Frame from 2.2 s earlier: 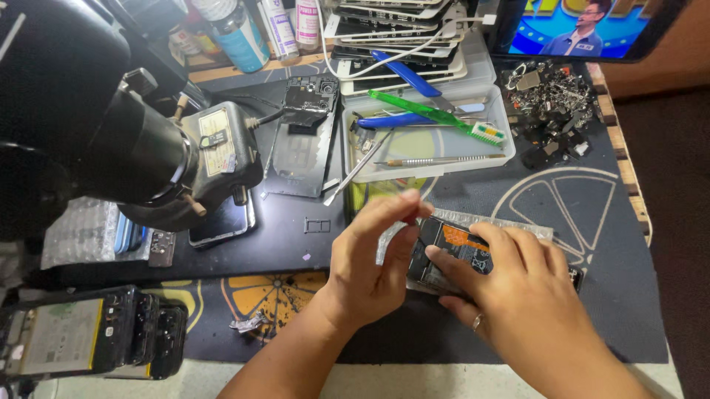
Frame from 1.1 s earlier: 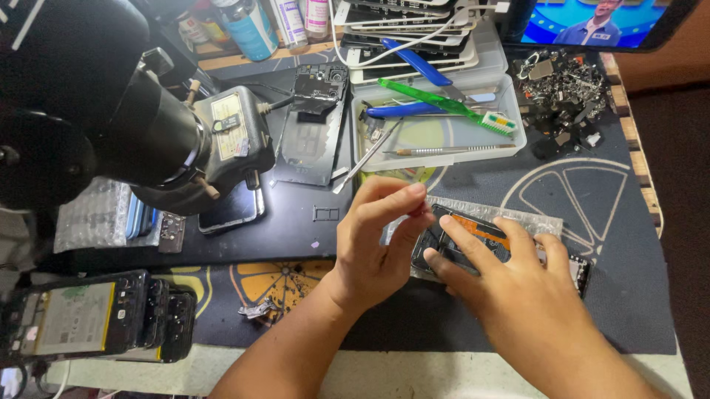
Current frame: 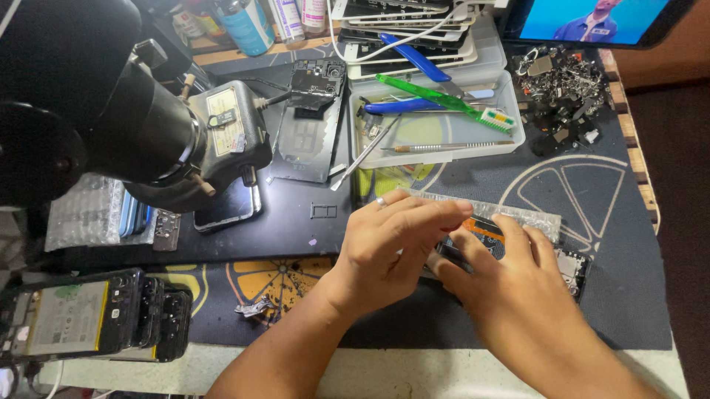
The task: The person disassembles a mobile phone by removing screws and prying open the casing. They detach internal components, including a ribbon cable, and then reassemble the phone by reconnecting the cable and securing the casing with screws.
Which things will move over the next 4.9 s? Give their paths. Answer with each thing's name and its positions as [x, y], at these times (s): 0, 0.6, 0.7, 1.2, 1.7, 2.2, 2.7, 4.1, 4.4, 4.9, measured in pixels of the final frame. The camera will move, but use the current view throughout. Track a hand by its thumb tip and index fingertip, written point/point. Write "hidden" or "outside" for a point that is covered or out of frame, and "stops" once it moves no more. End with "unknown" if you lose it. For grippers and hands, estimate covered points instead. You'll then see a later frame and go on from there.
silver precision screwdriver with red cap: [450, 224] [381, 194] [393, 203] [405, 202] [406, 202] [413, 207] [410, 206] stops
tiny black screw: hidden hidden hidden [462, 234] [462, 234] [466, 238] [469, 241] [469, 240] [477, 241] [484, 258]
left hand: [433, 227]/[458, 203] [400, 201]/[343, 161] [401, 203]/[350, 161] [414, 210]/[367, 163] [414, 209]/[367, 161] [424, 217]/[374, 167] [419, 213]/[371, 167] [423, 221]/[370, 177] [411, 214]/[362, 168] [393, 203]/[353, 159]
right hand: [469, 288]/[434, 260] [458, 279]/[458, 246] [469, 259]/[473, 233] [472, 246]/[472, 232] [469, 251]/[472, 234] [474, 249]/[476, 237] [477, 247]/[477, 238] [476, 250]/[479, 242] [486, 245]/[485, 239] [501, 259]/[520, 253]

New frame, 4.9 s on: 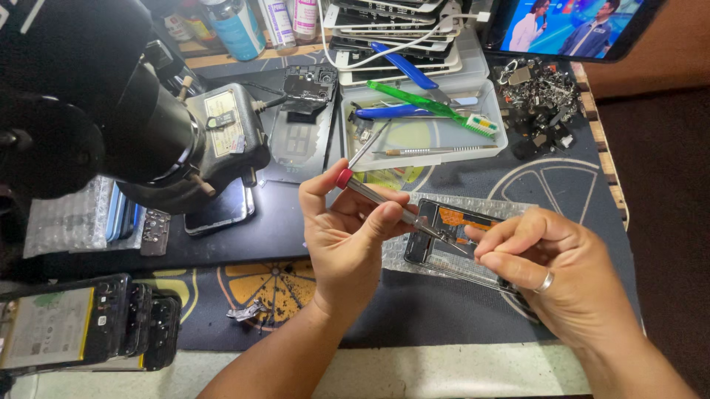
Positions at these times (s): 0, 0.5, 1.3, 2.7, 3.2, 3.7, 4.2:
silver precision screwdriver with red cap: [403, 214] [399, 258] [410, 285] [427, 211] [440, 209] [453, 206] [440, 201]
left hand: [388, 206]/[348, 164] [421, 275]/[340, 240] [416, 286]/[402, 264] [430, 223]/[413, 198] [440, 224]/[434, 196] [449, 217]/[454, 180] [445, 212]/[454, 177]
right hand: [489, 258]/[507, 252] [489, 252]/[483, 234] [485, 248]/[484, 228] [456, 279]/[456, 247] [454, 275]/[451, 237] stops

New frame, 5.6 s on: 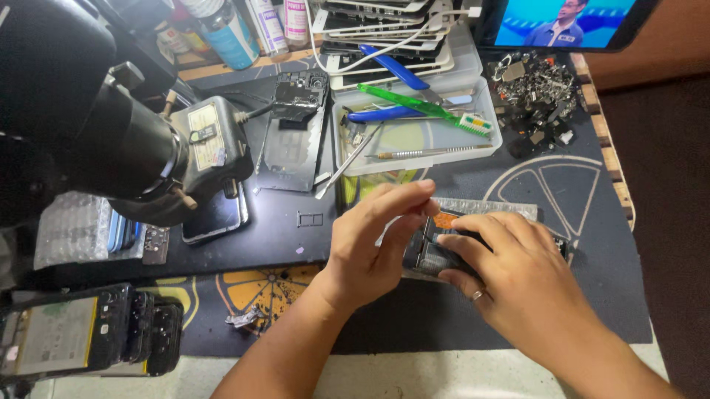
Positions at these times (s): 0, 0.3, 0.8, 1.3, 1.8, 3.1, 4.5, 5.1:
silver precision screwdriver with red cap: [425, 211] [427, 211] [440, 224] [435, 224] [379, 193] [403, 206] [379, 208] [413, 254]
left hand: [422, 218]/[427, 187] [419, 222]/[429, 194] [437, 225]/[445, 197] [431, 228]/[444, 198] [384, 203]/[341, 153] [401, 211]/[370, 161] [382, 214]/[352, 159] [422, 263]/[420, 201]
right hand: [447, 281]/[445, 240] [448, 281]/[444, 239] [445, 280]/[449, 242] [448, 282]/[437, 250] [449, 268]/[442, 229] [460, 253]/[467, 248] [458, 277]/[455, 272] [455, 259]/[462, 258]

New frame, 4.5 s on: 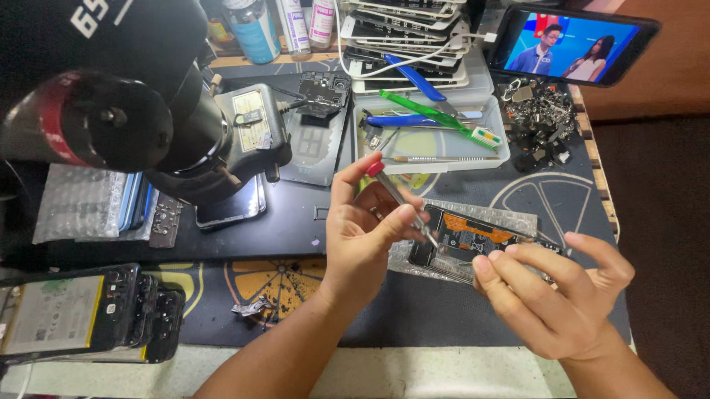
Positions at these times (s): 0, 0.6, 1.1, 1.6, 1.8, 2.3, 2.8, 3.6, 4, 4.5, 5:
silver precision screwdriver with red cap: [405, 205] [438, 249] [420, 229] [402, 200] [407, 204] [416, 202] [422, 207] [418, 227] stops
left hand: [409, 211]/[381, 157] [445, 259]/[447, 200] [432, 240]/[417, 180] [409, 209]/[373, 160] [407, 204]/[372, 159] [418, 209]/[383, 163] [427, 218]/[389, 166] [420, 242]/[365, 202] [423, 242]/[368, 203] [427, 245]/[368, 212] [432, 241]/[376, 211]
right hand: [477, 273]/[476, 268] [473, 257]/[483, 255] [528, 197]/[539, 204] [525, 177]/[546, 135] [465, 251]/[456, 223] [467, 250]/[474, 232] [468, 250]/[473, 239] [489, 244]/[480, 243] [488, 245]/[479, 242] [483, 243]/[477, 239] [483, 243]/[470, 228]

